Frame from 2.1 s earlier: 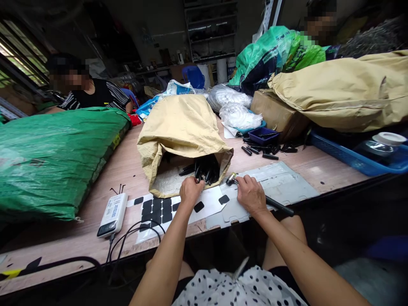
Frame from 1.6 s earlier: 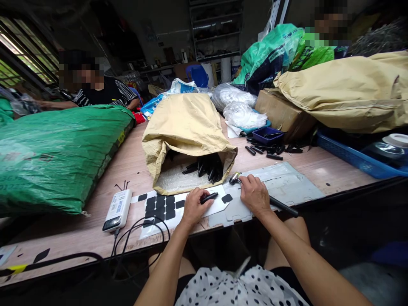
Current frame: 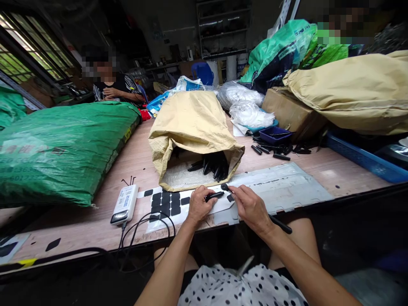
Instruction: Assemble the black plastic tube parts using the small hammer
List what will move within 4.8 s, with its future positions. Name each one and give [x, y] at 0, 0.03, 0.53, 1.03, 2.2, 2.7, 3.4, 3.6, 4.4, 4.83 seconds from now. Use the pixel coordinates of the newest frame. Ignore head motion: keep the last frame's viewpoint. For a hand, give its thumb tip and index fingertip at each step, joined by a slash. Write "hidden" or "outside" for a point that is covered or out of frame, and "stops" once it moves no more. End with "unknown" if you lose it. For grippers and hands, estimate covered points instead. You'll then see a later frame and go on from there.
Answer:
small hammer with black handle: [258, 210] [259, 208] [277, 195] [278, 195] [278, 195] [278, 195] [279, 196] [279, 195] [256, 211] [270, 207]
black plastic tube: hidden hidden hidden hidden hidden [205, 168] [218, 196] stops
right hand: [236, 195]/[228, 187] [237, 194]/[230, 186] [249, 184]/[243, 180] [248, 185]/[244, 179] [248, 185]/[244, 180] [248, 185]/[244, 181] [248, 184]/[244, 180] [249, 184]/[244, 180] [231, 198]/[223, 191] [245, 190]/[238, 183]

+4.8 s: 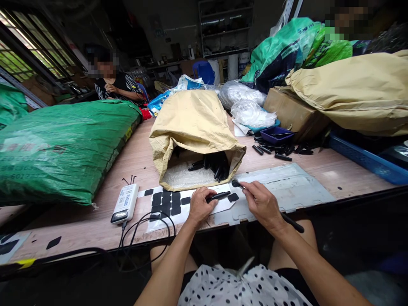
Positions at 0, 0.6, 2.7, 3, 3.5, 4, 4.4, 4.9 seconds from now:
small hammer with black handle: [272, 208] [276, 198] [277, 198] [277, 198] [277, 198] [279, 201] [257, 211] [259, 215]
black plastic tube: [196, 166] [196, 166] [196, 166] [196, 164] [205, 179] [217, 196] stops
right hand: [247, 190]/[239, 183] [249, 181]/[246, 176] [249, 181]/[246, 175] [249, 181]/[246, 175] [249, 181]/[246, 176] [251, 181]/[247, 175] [232, 194]/[224, 187] [235, 197]/[228, 190]

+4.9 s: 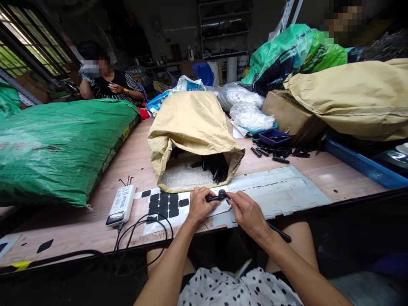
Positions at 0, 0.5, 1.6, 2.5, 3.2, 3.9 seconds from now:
small hammer with black handle: [258, 218] [278, 205] [275, 202] stops
left hand: [218, 202]/[216, 198] [216, 202]/[217, 197] [216, 202]/[217, 197] [216, 197]/[216, 197] [234, 245]/[230, 251] [198, 165]/[197, 162]
right hand: [234, 199]/[227, 192] [251, 185]/[246, 180] [248, 183]/[246, 178] stops

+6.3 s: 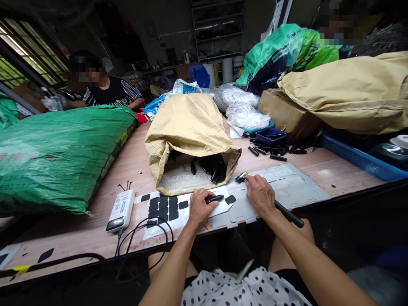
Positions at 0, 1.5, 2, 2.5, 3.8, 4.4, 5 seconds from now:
small hammer with black handle: [275, 203] [274, 203] [274, 203] [273, 204] [270, 208] [256, 216] [278, 205]
black plastic tube: [193, 167] [193, 167] [193, 167] [193, 167] [218, 199] stops
left hand: [216, 202]/[216, 198] outside unknown
right hand: [250, 183]/[246, 178] [249, 182]/[246, 178] [248, 182]/[246, 178] [248, 182]/[246, 178] [245, 188]/[239, 180] [231, 200]/[223, 194] [252, 184]/[247, 178]

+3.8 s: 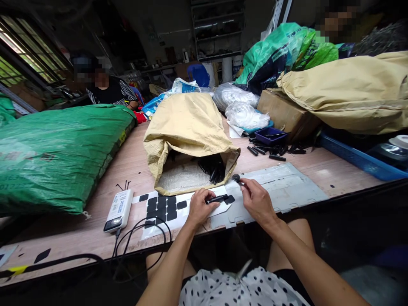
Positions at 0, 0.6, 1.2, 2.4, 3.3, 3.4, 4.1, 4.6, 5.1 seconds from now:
small hammer with black handle: [268, 208] [255, 217] [276, 205] [272, 201] [270, 200] [270, 200] [271, 200] [272, 200] [252, 216]
black plastic tube: hidden hidden hidden hidden hidden hidden [211, 176] [216, 199] [214, 199]
left hand: [216, 203]/[215, 199] [216, 203]/[215, 199] [214, 204]/[215, 199] [212, 195]/[214, 201] [224, 248]/[225, 249] unknown
right hand: [243, 188]/[238, 180] [229, 200]/[222, 194] [250, 184]/[245, 178] [247, 181]/[244, 176] [246, 180]/[244, 176] [246, 181]/[244, 176] [247, 181]/[244, 176] [248, 180]/[245, 175] [229, 196]/[222, 190]

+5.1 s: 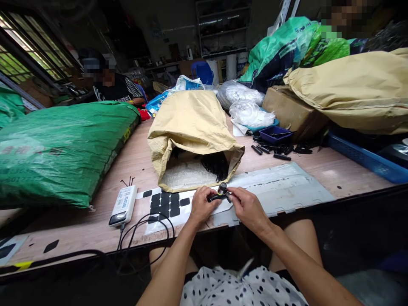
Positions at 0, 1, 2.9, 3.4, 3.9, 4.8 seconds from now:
small hammer with black handle: [256, 214] [277, 209] [275, 202] [275, 202] [275, 202] [268, 212]
black plastic tube: hidden hidden hidden hidden [213, 178] [217, 197]
left hand: [219, 200]/[218, 196] [215, 201]/[217, 194] [223, 246]/[225, 242] [233, 199]/[234, 204] [214, 181]/[212, 182] [217, 200]/[219, 196]
right hand: [233, 194]/[226, 188] [253, 184]/[249, 177] [253, 179]/[251, 173] [253, 179]/[251, 174] [253, 179]/[251, 173] [249, 186]/[246, 179]

